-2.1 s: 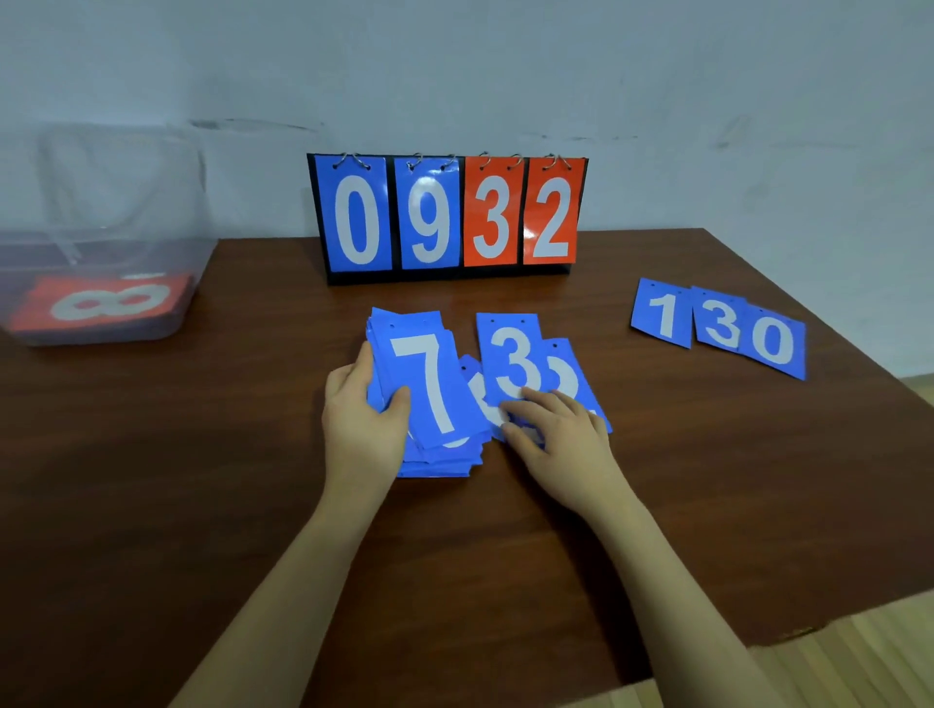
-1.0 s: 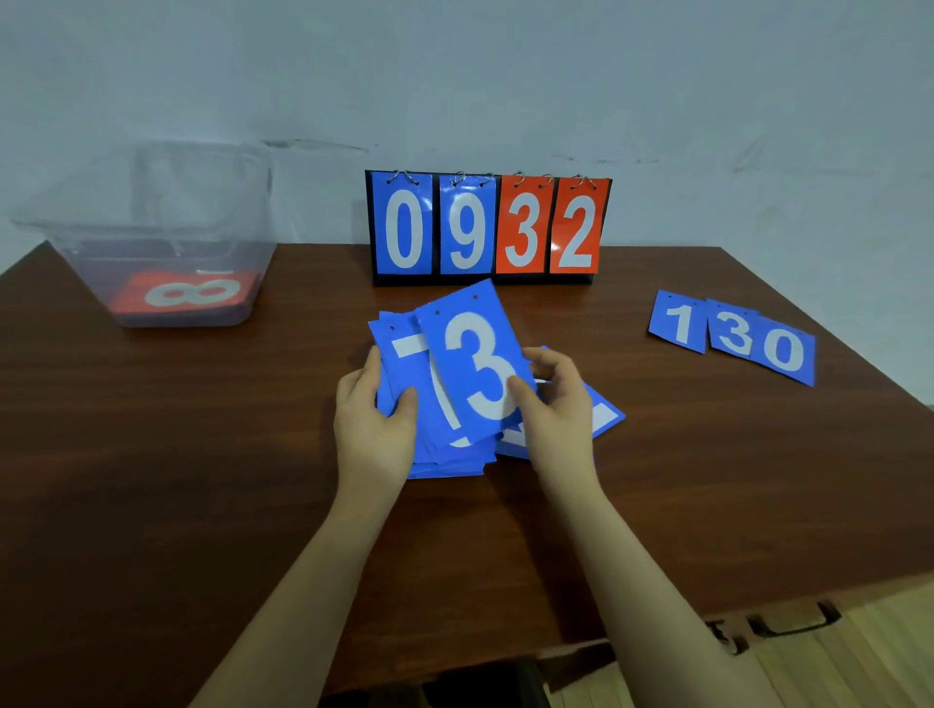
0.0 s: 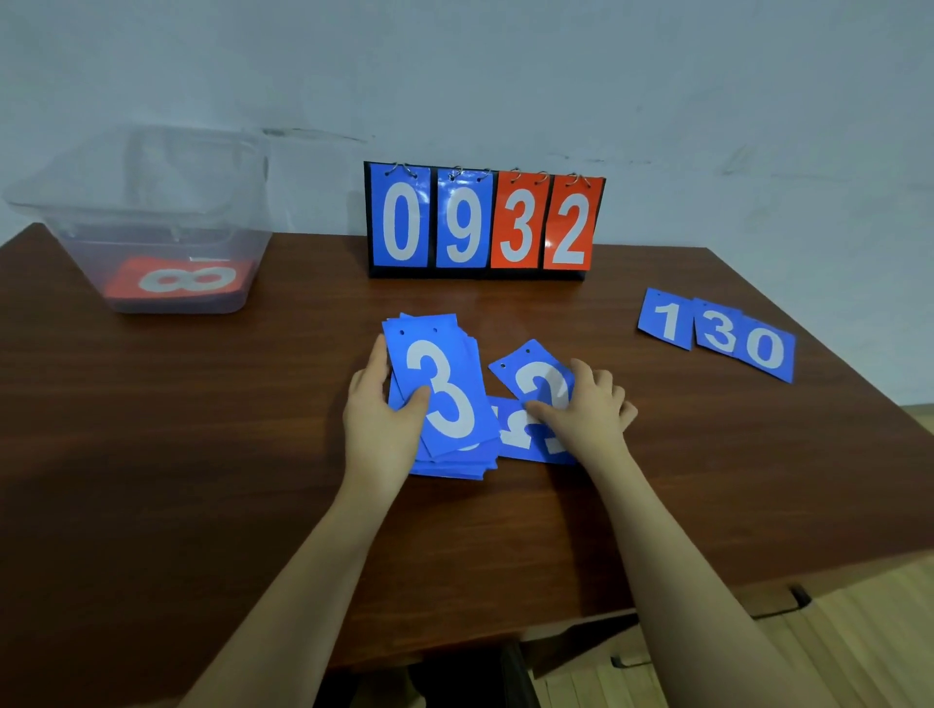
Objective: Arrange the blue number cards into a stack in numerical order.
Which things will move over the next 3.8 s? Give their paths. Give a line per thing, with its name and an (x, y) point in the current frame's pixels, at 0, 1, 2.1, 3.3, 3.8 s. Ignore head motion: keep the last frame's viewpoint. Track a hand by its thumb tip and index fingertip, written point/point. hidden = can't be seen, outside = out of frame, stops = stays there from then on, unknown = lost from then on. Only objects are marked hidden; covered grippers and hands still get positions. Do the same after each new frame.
stack of blue number cards: (438, 399) (390, 418) (496, 388) (598, 354) (470, 417)
blue number 2 card: (546, 385) (392, 435) hidden hidden hidden
blue number 5 card: (522, 431) (489, 442) (530, 391) (622, 346) (489, 417)
blue number 1 card: (665, 318) (665, 318) (665, 318) (665, 318) (537, 415)
blue number 3 card: (718, 330) (718, 330) (718, 330) (694, 325) (613, 381)
left hand: (419, 381)/(382, 330) (365, 405)/(321, 344) (473, 368)/(438, 312) (579, 337)/(554, 297) (444, 402)/(412, 351)
right hand: (536, 397)/(572, 358) (492, 433)/(499, 389) (558, 364)/(569, 341) (644, 369)/(647, 348) (548, 425)/(546, 412)

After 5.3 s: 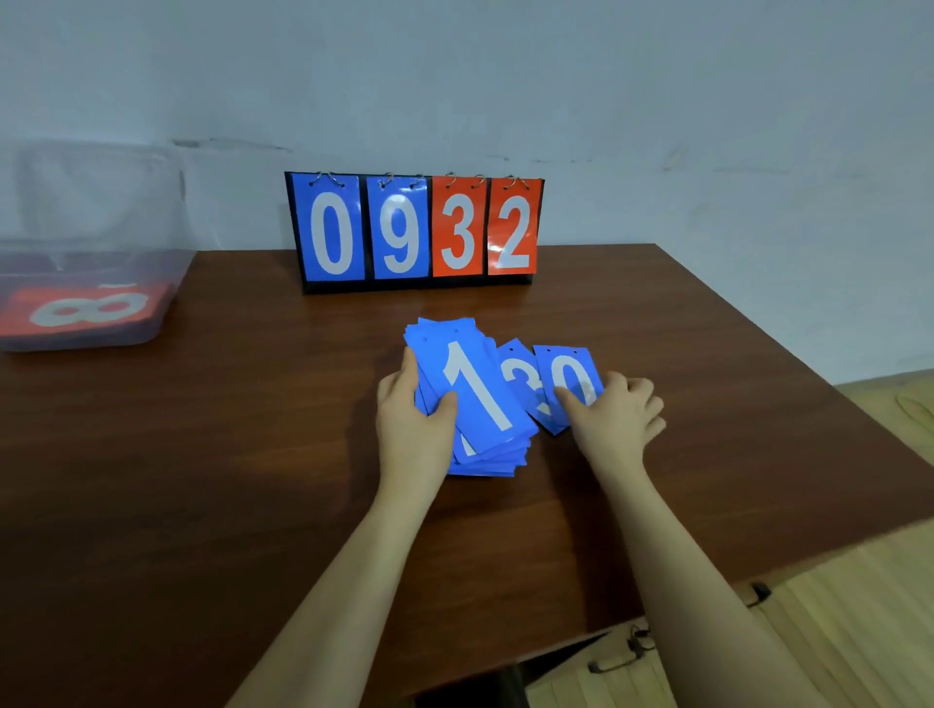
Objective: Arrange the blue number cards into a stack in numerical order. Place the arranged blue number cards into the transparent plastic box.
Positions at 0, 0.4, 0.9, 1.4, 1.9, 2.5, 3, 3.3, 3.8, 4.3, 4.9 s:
stack of blue number cards: (466, 399) (470, 411) (439, 423) (419, 422) (401, 430) (322, 453) (320, 450) (376, 451) (401, 463) (380, 476) (377, 479)
blue number 1 card: (471, 390) (481, 398) (448, 421) hidden hidden hidden hidden hidden hidden hidden hidden
blue number 3 card: (524, 384) (524, 384) (524, 384) (491, 419) (482, 419) (346, 451) (218, 528) (295, 536) (357, 532) (324, 552) (312, 560)
blue number 0 card: (574, 385) (549, 395) (532, 374) (420, 420) (394, 429) (278, 478) hidden hidden hidden hidden hidden
left hand: (445, 387)/(406, 337) (449, 397)/(411, 350) (414, 415)/(375, 360) (398, 416)/(355, 361) (375, 425)/(336, 369) (286, 444)/(235, 388) (285, 457)/(262, 371) (349, 452)/(380, 390) (373, 449)/(380, 411) (336, 452)/(332, 405) (318, 436)/(339, 418)
right hand: (561, 387)/(604, 382) (534, 411)/(585, 393) (551, 394)/(571, 369) (488, 408)/(503, 388) (513, 411)/(523, 379) (430, 417)/(440, 389) (362, 430)/(406, 378) (387, 383)/(444, 336) (445, 406)/(447, 425) (441, 424)/(433, 436) (421, 439)/(418, 430)

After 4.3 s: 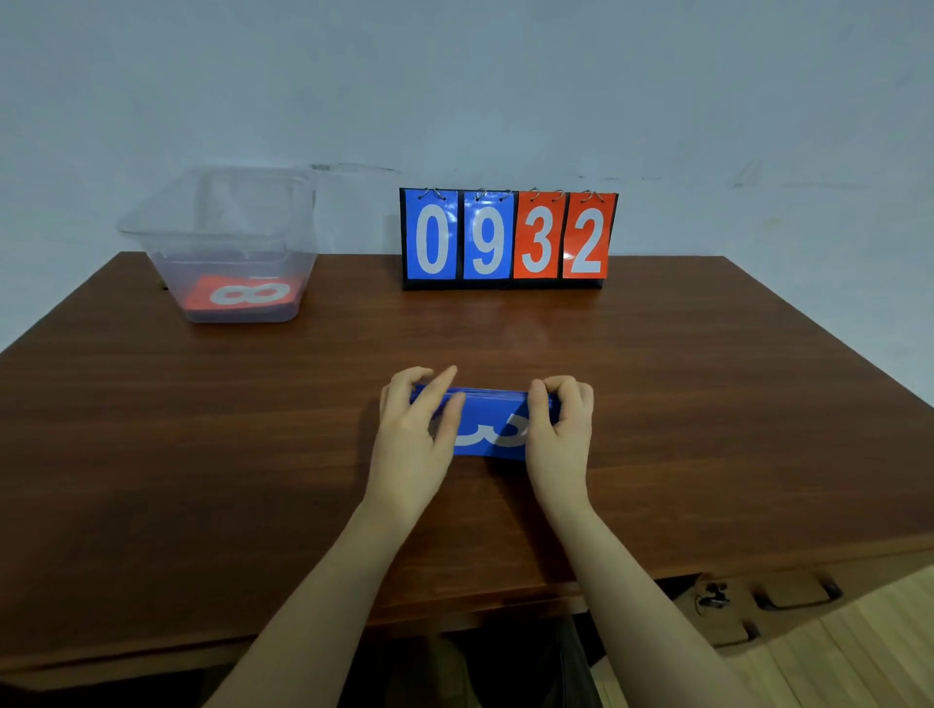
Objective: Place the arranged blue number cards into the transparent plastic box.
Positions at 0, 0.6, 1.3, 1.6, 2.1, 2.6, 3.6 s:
stack of blue number cards: (486, 422) (484, 424) (455, 428) (395, 410) (348, 327) (268, 155) (225, 224)
blue number 3 card: (486, 428) (483, 430) (453, 437) (390, 421) (343, 334) (265, 149) (220, 219)
left hand: (455, 397)/(452, 362) (442, 384)/(454, 375) (430, 411)/(438, 355) (347, 399)/(357, 333) (299, 321)/(287, 275) (231, 145)/(202, 117) (161, 186)/(162, 169)
right hand: (535, 385)/(529, 395) (520, 394)/(517, 388) (473, 416)/(475, 363) (405, 381)/(433, 319) (368, 320)/(385, 258) (292, 144)/(287, 100) (254, 236)/(248, 230)

